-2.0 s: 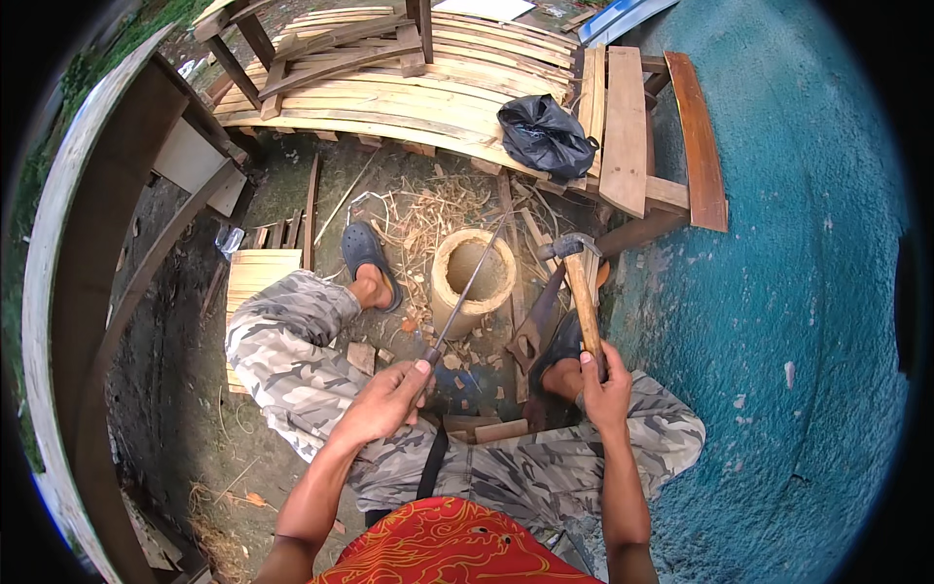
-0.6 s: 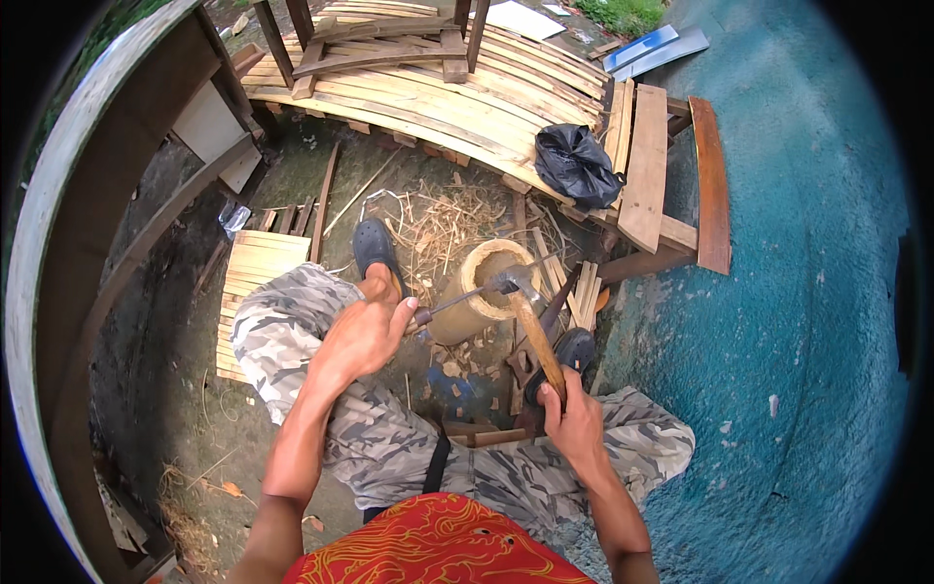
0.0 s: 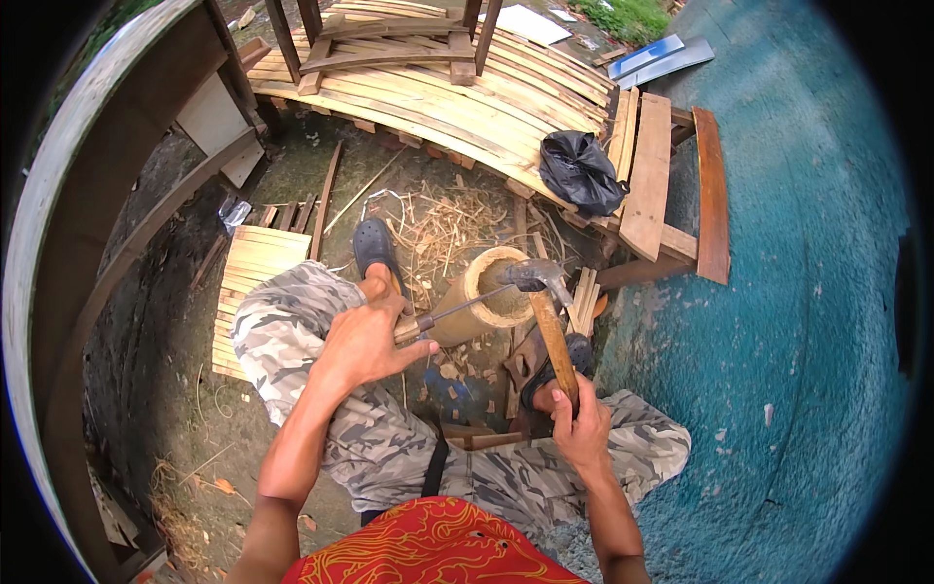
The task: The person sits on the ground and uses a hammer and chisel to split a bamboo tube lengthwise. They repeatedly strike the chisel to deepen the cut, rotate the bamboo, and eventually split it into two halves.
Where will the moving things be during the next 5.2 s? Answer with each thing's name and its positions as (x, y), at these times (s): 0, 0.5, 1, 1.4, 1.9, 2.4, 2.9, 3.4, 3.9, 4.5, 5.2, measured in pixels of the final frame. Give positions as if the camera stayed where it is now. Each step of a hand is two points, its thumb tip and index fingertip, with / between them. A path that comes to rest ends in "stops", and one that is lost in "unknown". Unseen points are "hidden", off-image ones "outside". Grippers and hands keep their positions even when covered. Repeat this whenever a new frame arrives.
claw hammer with wooden handle: (547, 321) (556, 325) (546, 323) (525, 340) (562, 334) (717, 375) (557, 337) (751, 376) (592, 320) (585, 322) (726, 310)
left hand: (430, 348)/(401, 314) (427, 357)/(400, 280) (430, 355)/(403, 275) (430, 361)/(402, 278) (429, 361)/(401, 269) (428, 362)/(401, 274) (428, 362)/(402, 273) (427, 362)/(403, 276) (428, 362)/(405, 278) (429, 366)/(406, 283) (429, 356)/(404, 275)
right hand: (558, 394)/(571, 375) (558, 394)/(569, 382) (556, 393)/(568, 375) (545, 400)/(555, 388) (549, 399)/(556, 386) (614, 401)/(611, 386) (552, 396)/(562, 391) (663, 386)/(655, 377) (578, 377)/(585, 383) (594, 374)/(597, 379) (663, 362)/(654, 366)

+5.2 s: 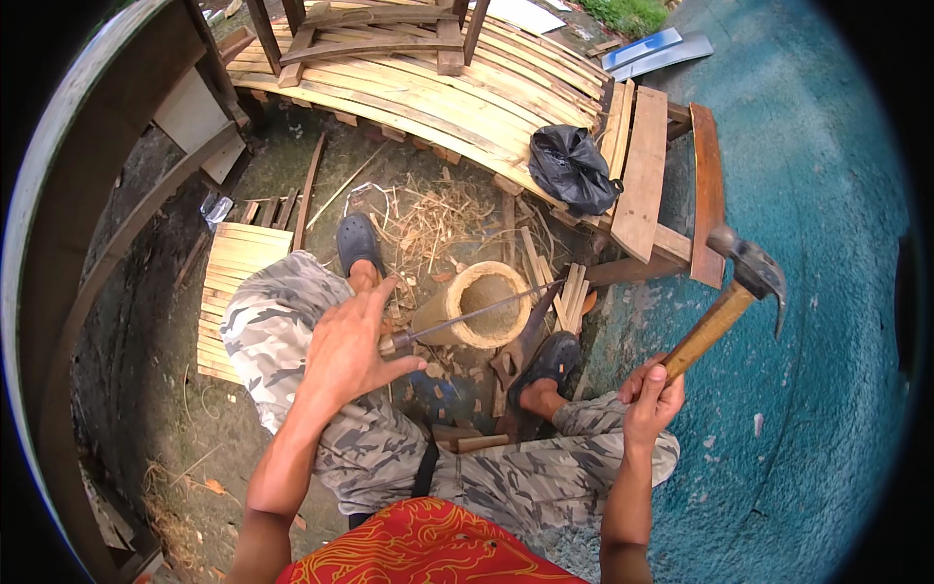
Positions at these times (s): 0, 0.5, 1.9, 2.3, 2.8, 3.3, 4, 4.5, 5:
claw hammer with wooden handle: (719, 317) (570, 336) (801, 378) (580, 341) (788, 407) (572, 354) (570, 343) (733, 352) (590, 364)
thick bamboo tube: (473, 308) (476, 310) (480, 308) (482, 314) (480, 312) (481, 314) (487, 319) (481, 315) (489, 320)
left hand: (416, 361)/(389, 277) (413, 352)/(390, 268) (412, 353)/(386, 260) (419, 351)/(393, 258) (414, 350)/(388, 258) (415, 346)/(385, 261) (401, 349)/(385, 287) (395, 343)/(371, 297) (405, 348)/(387, 283)
right hand: (655, 368)/(645, 371) (561, 391)/(567, 396) (719, 399)/(695, 390) (562, 397)/(568, 404) (694, 417)/(676, 403) (556, 399)/(561, 399) (561, 402)/(567, 402) (659, 389)/(646, 382) (567, 409)/(569, 414)

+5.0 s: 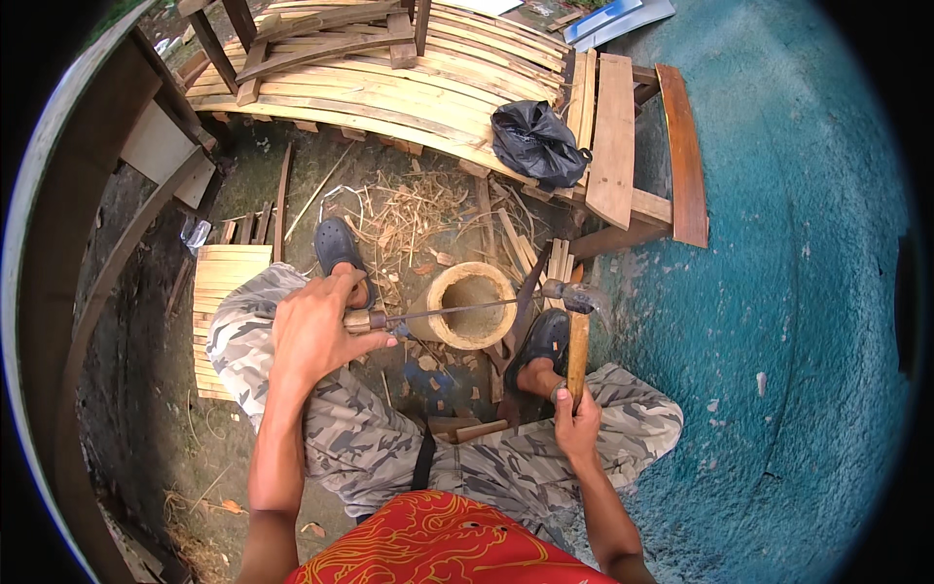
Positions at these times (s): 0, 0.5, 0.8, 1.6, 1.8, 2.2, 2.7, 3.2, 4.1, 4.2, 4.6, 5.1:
claw hammer with wooden handle: (578, 339) (597, 327) (621, 326) (731, 377) (520, 331) (758, 399) (701, 315) (543, 292) (559, 337) (509, 326) (706, 430) (762, 428)
long blade with wooden handle (chisel): (435, 312) (419, 303) (426, 302) (454, 288) (451, 286) (449, 280) (430, 285) (423, 291) (438, 286) (432, 288) (441, 281) (443, 281)
thick bamboo tube: (464, 307) (458, 291) (469, 285) (484, 277) (480, 275) (474, 267) (462, 268) stops
left hand: (384, 345)/(358, 283) (384, 342)/(350, 327) (391, 342)/(354, 329) (422, 330)/(400, 300) (417, 327)/(399, 265) (425, 326)/(400, 254) (417, 326)/(391, 251) (423, 328)/(395, 248) (412, 331)/(389, 267) (398, 329)/(376, 280) (392, 324)/(375, 305) (394, 318)/(380, 305)
right hand: (559, 387)/(564, 392) (578, 374)/(574, 382) (594, 372)/(584, 376) (630, 398)/(615, 386) (535, 381)/(544, 382) (658, 405)/(634, 391) (626, 375)/(608, 377) (544, 368)/(549, 377) (525, 384)/(533, 384) (515, 385)/(526, 388) (591, 399)/(586, 388) (641, 417)/(628, 397)

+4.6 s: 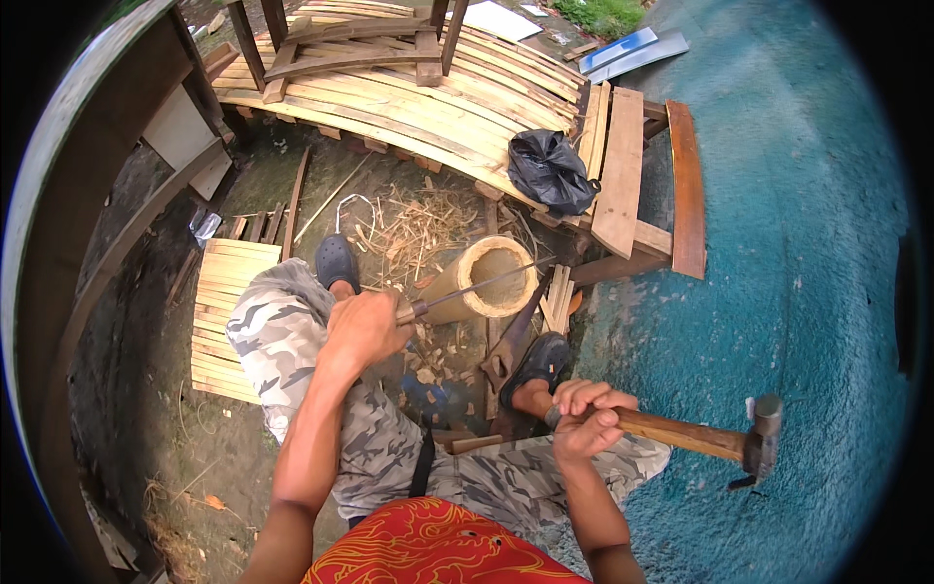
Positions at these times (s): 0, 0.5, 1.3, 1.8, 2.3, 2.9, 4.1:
claw hammer with wooden handle: (700, 438) (753, 433) (514, 332) (546, 332) (671, 387) (572, 371) (485, 343)
long blade with wooden handle (chisel): (455, 293) (456, 293) (449, 299) (451, 298) (453, 297) (450, 298) (436, 305)
left hand: (405, 330)/(389, 311) (407, 325)/(394, 312) (419, 332)/(408, 297) (421, 329)/(410, 287) (421, 329)/(409, 288) (422, 326)/(410, 283) (404, 331)/(391, 297)
right hand: (594, 407)/(589, 399) (641, 424)/(628, 407) (527, 378)/(540, 386) (543, 366)/(549, 372) (580, 374)/(577, 382) (523, 386)/(531, 387) (499, 386)/(513, 391)

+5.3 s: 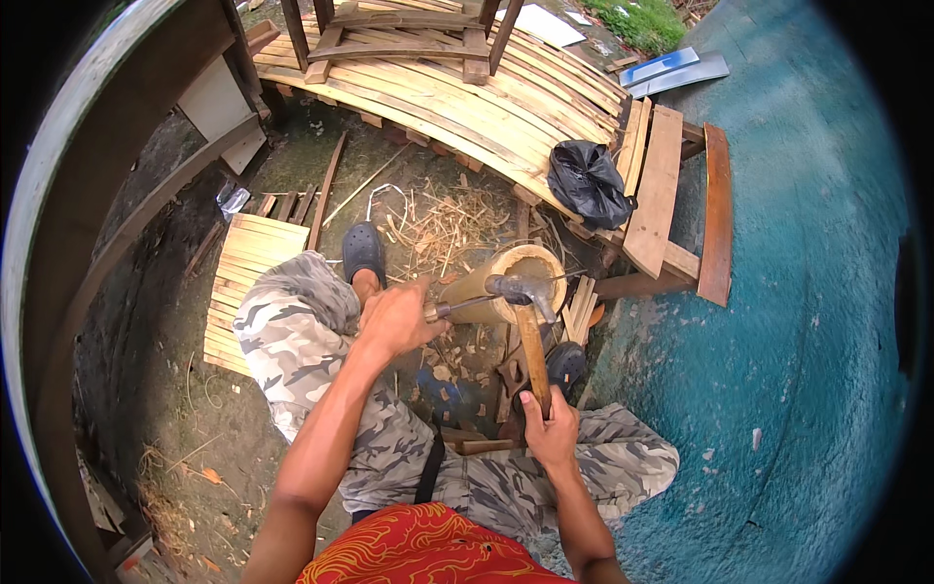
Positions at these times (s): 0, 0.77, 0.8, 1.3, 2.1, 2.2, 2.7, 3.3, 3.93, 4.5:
claw hammer with wooden handle: (528, 336) (627, 427) (586, 406) (578, 395) (593, 322) (637, 315) (623, 316) (683, 300) (759, 338) (745, 338)
long blade with wooden handle (chisel): (470, 302) (476, 305) (476, 305) (477, 300) (484, 299) (481, 305) (486, 301) (486, 303) (492, 302) (482, 303)
left hand: (439, 327)/(424, 285) (444, 332)/(437, 284) (445, 333)/(440, 283) (446, 325)/(439, 282) (452, 330)/(441, 289) (451, 333)/(438, 292) (453, 332)/(437, 291) (452, 336)/(441, 290) (454, 339)/(443, 289) (448, 336)/(434, 284)
right hand: (523, 399)/(537, 401) (531, 407)/(531, 411) (522, 402)/(525, 406) (523, 398)/(530, 403) (585, 372)/(590, 387) (614, 370)/(610, 388) (606, 365)/(605, 379) (649, 351)/(644, 373) (682, 342)/(668, 363) (670, 336)/(658, 359)

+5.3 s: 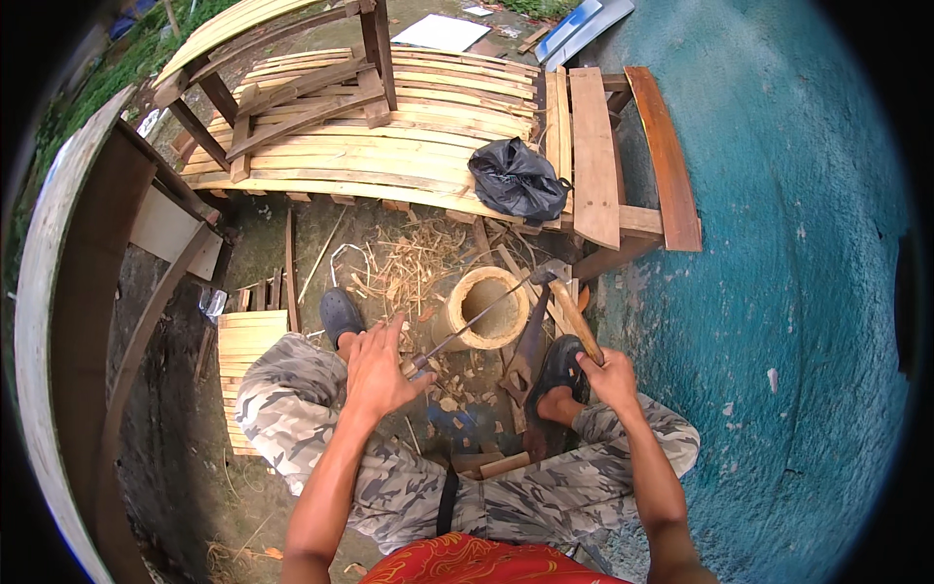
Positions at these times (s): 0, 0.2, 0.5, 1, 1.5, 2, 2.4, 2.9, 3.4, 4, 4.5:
claw hammer with wooden handle: (569, 310) (687, 268) (561, 309) (569, 304) (561, 321) (626, 305) (718, 293) (666, 272) (542, 344) (535, 338) (536, 334)
right hand: (582, 350)/(591, 363) (630, 315)/(627, 342) (575, 350)/(581, 357) (576, 345)/(583, 358) (571, 360)/(578, 369) (600, 337)/(597, 355) (634, 311)/(627, 338) (610, 312)/(607, 337) (547, 394)/(552, 405) (543, 391)/(549, 403) (537, 393)/(543, 414)

